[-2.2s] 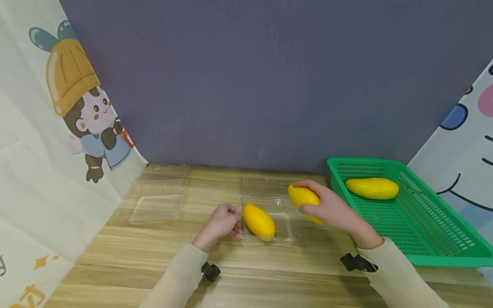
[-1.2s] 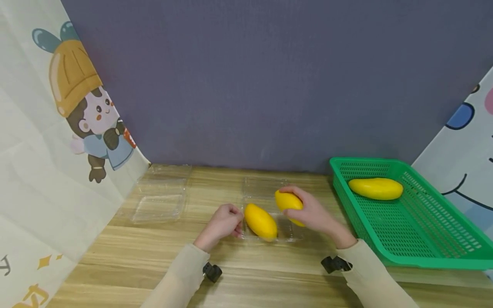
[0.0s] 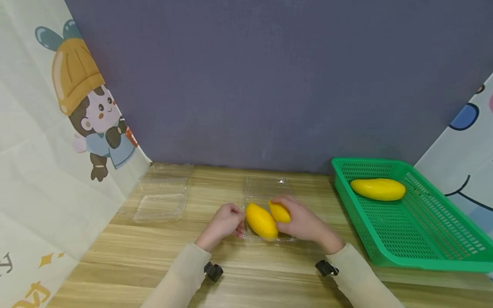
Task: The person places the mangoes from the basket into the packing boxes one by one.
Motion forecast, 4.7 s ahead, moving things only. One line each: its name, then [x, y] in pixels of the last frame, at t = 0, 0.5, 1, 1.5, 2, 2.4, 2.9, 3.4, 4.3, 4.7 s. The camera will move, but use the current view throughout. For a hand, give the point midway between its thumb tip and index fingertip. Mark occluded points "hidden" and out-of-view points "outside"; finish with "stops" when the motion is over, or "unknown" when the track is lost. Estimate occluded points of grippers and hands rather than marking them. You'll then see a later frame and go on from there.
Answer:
small yellow mango: [281, 213] [281, 215] [287, 220] stops
right hand: [276, 214] [276, 216] [281, 208] [294, 190] [297, 187] [299, 192] [297, 196] [299, 196] [303, 180] [307, 171]

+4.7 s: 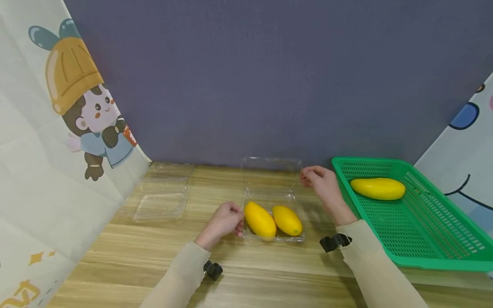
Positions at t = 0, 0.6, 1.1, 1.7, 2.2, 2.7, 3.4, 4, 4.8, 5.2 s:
clear plastic clamshell box: [272, 204] [273, 208] [272, 214] [272, 217] stops
left hand: [245, 216] [245, 217] [244, 215] [242, 213] [244, 215] [244, 216] [244, 217] [244, 217] [242, 222] [242, 230]
right hand: [306, 171] [313, 173] [308, 193] [306, 209] [306, 215] [307, 220] [305, 240] [305, 244] [305, 244] unknown

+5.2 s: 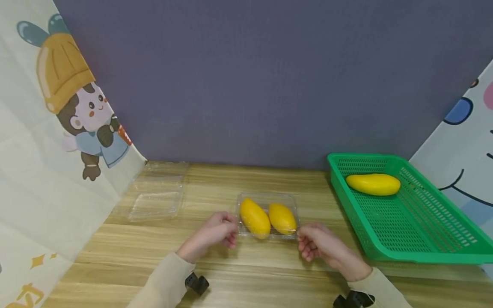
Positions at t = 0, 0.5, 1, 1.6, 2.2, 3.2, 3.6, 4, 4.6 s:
small yellow mango: [282, 218] [282, 218] [282, 218] [280, 217] [280, 210] [279, 199] [279, 195] [279, 193] [282, 189]
yellow mango: [255, 218] [255, 218] [255, 218] [255, 216] [256, 209] [257, 198] [258, 195] [258, 193] [261, 189]
clear plastic clamshell box: [267, 216] [267, 215] [267, 215] [266, 215] [267, 207] [269, 197] [269, 194] [270, 191] [273, 187]
left hand: [239, 227] [239, 229] [239, 228] [239, 226] [231, 223] [186, 200] [161, 193] [143, 190] [130, 192]

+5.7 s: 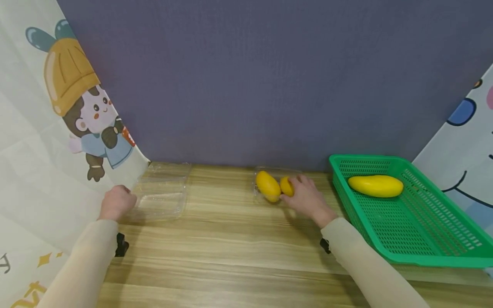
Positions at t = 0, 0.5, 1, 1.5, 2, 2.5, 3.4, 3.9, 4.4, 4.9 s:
clear plastic clamshell box: [161, 193] [164, 195] [171, 196] [180, 197] [189, 199] [197, 202] [208, 204] [209, 205] [213, 205] [213, 205]
left hand: [127, 198] [130, 198] [137, 199] [146, 200] [154, 201] [163, 202] [174, 204] [176, 205] [179, 206] [181, 207]
right hand: [288, 187] [292, 186] [294, 188] [305, 186] [320, 179] [333, 174] [350, 165] [359, 161] [361, 159] [365, 164]

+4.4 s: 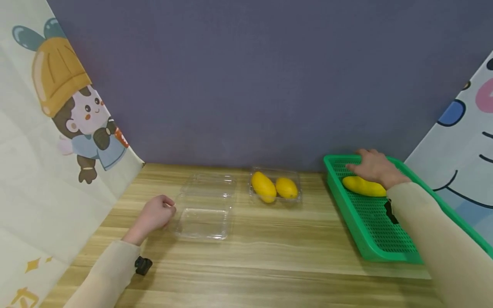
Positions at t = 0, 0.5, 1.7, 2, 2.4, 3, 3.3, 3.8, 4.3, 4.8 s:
long yellow mango: [367, 187] [364, 186] [367, 193] [367, 194] [365, 193] [364, 186] [365, 182] [361, 176] [357, 171] [348, 168]
right hand: [355, 159] [358, 164] [365, 187] [363, 187] [361, 186] [362, 178] [362, 175] [360, 171] [356, 166] [347, 163]

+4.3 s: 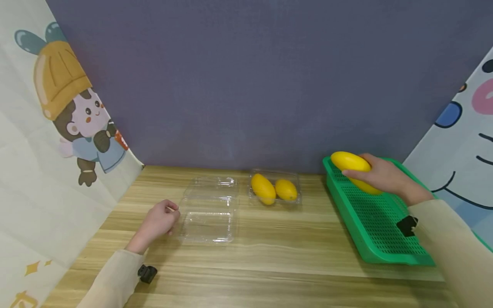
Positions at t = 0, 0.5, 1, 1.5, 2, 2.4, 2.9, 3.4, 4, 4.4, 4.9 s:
long yellow mango: [357, 172] [349, 169] [340, 167] [326, 168] [310, 174] [299, 177] [284, 180] [267, 184] [249, 190] [238, 194] [227, 202]
right hand: [356, 167] [347, 164] [337, 163] [322, 168] [307, 175] [297, 179] [282, 182] [265, 186] [247, 192] [236, 197] [225, 204]

